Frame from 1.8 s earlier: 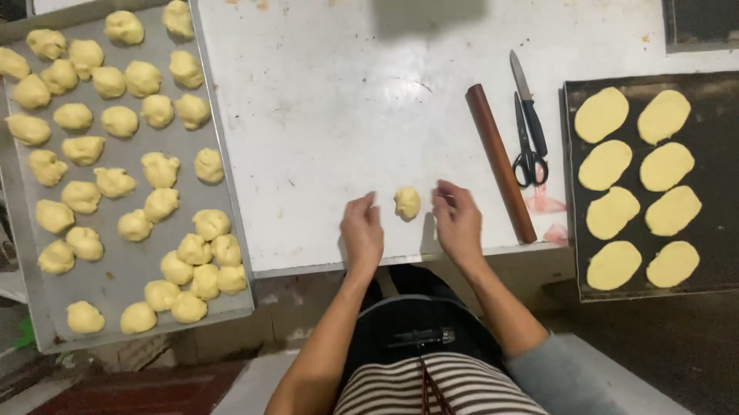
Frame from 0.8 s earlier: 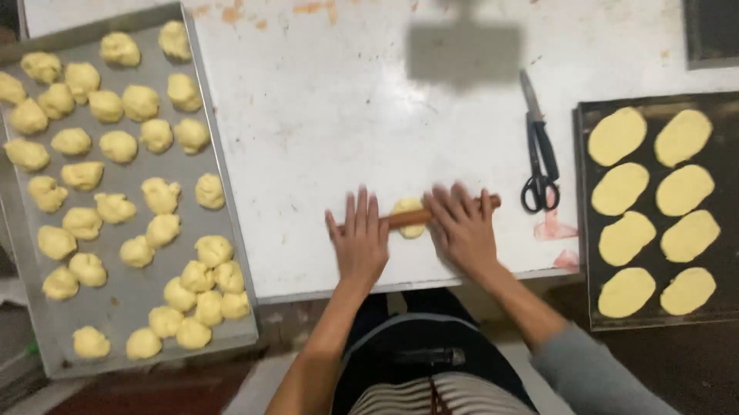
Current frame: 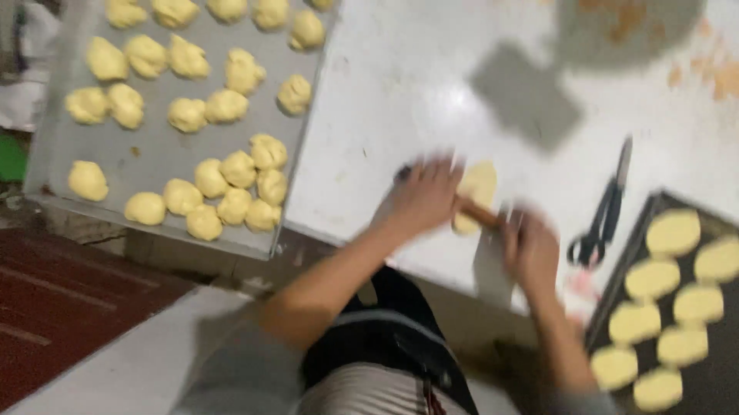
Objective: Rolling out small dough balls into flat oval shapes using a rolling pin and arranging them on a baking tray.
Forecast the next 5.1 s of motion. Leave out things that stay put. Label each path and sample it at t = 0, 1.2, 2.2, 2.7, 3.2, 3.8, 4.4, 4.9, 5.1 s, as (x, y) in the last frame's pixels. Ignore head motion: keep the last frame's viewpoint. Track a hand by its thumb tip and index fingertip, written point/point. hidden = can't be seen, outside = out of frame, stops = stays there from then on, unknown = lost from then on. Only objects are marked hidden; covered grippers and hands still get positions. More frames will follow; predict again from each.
wooden rolling pin: (468, 207) (548, 182) (554, 165) stops
yellow dough piece: (475, 197) (463, 207) (537, 309) outside (731, 275) outside outside outside outside
left hand: (465, 200)/(460, 165) (477, 175)/(472, 159) (591, 325)/(590, 321) outside outside outside outside outside outside
right hand: (506, 221)/(514, 219) (531, 239)/(558, 198) (616, 349)/(611, 344) outside outside outside outside outside outside

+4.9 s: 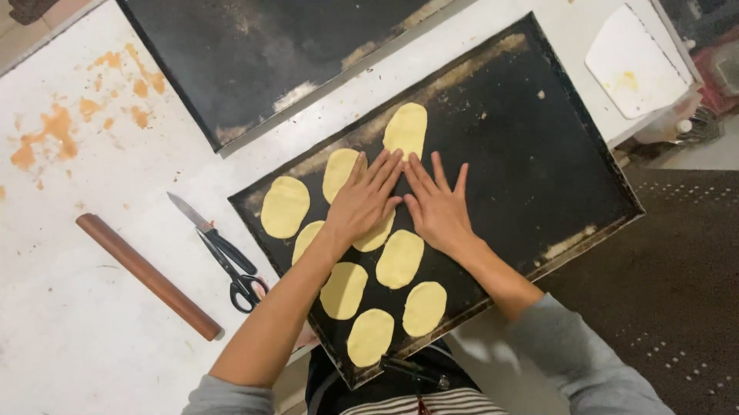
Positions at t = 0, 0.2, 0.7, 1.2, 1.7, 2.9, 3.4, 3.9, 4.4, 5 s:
yellow dough piece: (405, 134) (406, 134) (408, 138) (398, 156) (395, 151) (394, 143) (393, 140) (401, 150) (374, 163) (374, 163)
left hand: (403, 199)/(405, 163) (408, 198)/(403, 167) (404, 125)/(397, 113) (386, 141)/(392, 133) (383, 134)/(388, 127) (360, 154)/(367, 123) (392, 201)/(395, 169) (405, 183)/(396, 142) (270, 244)/(252, 219) outside
right hand: (406, 196)/(403, 165) (410, 197)/(402, 170) (415, 129)/(434, 103) (434, 141)/(420, 139) (417, 141)/(414, 134) (383, 188)/(373, 163) (394, 202)/(392, 171) (434, 158)/(430, 128) (358, 144)/(349, 126) outside

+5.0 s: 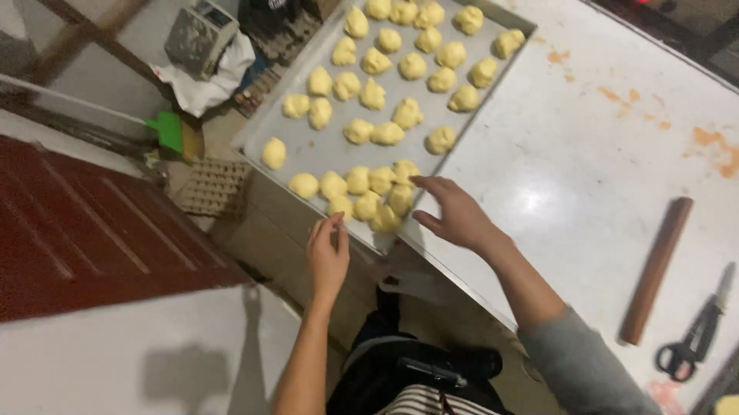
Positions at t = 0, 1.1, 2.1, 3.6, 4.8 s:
wooden rolling pin: (656, 271) (656, 271) (656, 271) (548, 277) (635, 319)
yellow dough piece: (381, 180) (566, 282) (569, 279) (563, 263) (551, 278)
left hand: (343, 229)/(344, 217) (463, 229)/(479, 205) (564, 273)/(560, 263) (562, 244)/(572, 215) (573, 251)/(573, 248)
right hand: (414, 213)/(413, 179) (552, 278)/(583, 280) (579, 291)/(587, 273) (589, 276)/(612, 268) (570, 257)/(582, 249)

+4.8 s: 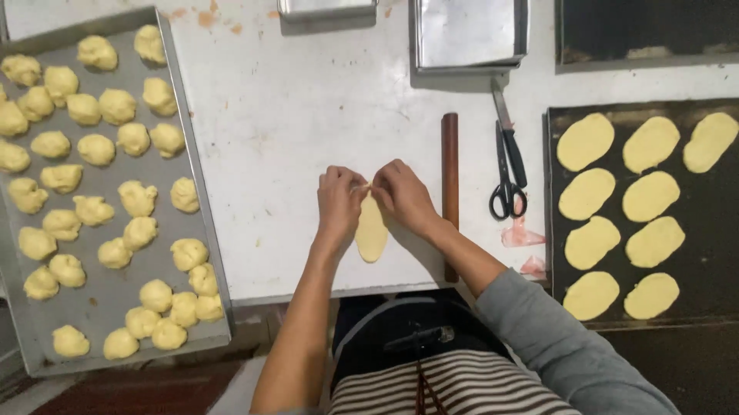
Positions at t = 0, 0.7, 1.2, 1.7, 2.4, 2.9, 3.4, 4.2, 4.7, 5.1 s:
yellow dough piece: (371, 225) (375, 270) (621, 277) outside (725, 188) outside (737, 185) (734, 188) (714, 180) (718, 191)
left hand: (366, 189)/(363, 187) (364, 265)/(370, 260) (617, 272)/(615, 265) outside outside (711, 228)/(715, 193) (689, 180)/(725, 155) (708, 233)/(708, 202) (707, 252)/(715, 208) (698, 180)/(698, 145)
right hand: (371, 194)/(377, 175) (388, 266)/(385, 262) (650, 286)/(656, 276) outside outside outside (711, 205)/(704, 180) (736, 235)/outside (720, 194)/(737, 162) (699, 182)/(699, 157)

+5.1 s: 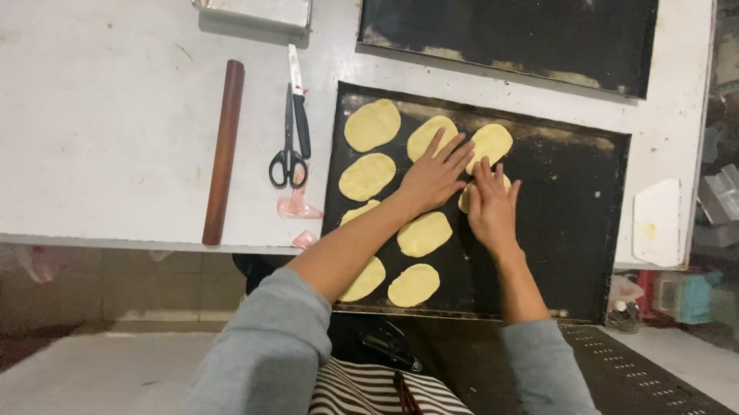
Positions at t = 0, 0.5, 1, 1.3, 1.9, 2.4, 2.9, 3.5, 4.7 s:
yellow dough piece: (488, 148) (484, 153) (475, 160) (496, 158) (501, 148) (493, 149) (499, 142) (498, 144) (488, 145)
left hand: (468, 185)/(472, 152) (472, 139)/(483, 122) (480, 145)/(477, 139) (505, 138)/(505, 141) (511, 125)/(512, 131) (505, 127)/(512, 125) (473, 134)/(490, 118) (462, 139)/(485, 120) (478, 201)/(496, 178)
right hand: (469, 187)/(474, 164) (525, 174)/(524, 161) (491, 154)/(496, 156) (516, 158)/(513, 154) (525, 153)/(525, 143) (516, 139)/(523, 134) (503, 151)/(512, 121) (468, 168)/(485, 136) (496, 220)/(506, 189)

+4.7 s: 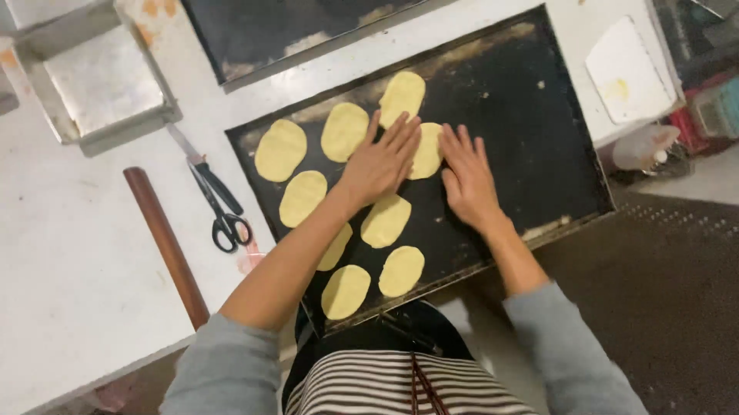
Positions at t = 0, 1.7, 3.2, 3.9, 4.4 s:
wooden rolling pin: (169, 250) (169, 250) (169, 250) (90, 307) (76, 262)
yellow dough piece: hidden outside (89, 314) (73, 303) (71, 294)
left hand: (415, 162)/(422, 130) outside (64, 322)/(70, 307) (43, 331)/(39, 313) (34, 297)/(11, 262)
right hand: (445, 169)/(438, 135) (7, 359)/outside (93, 317)/(90, 296) (110, 317)/(90, 302) (85, 292)/(92, 252)

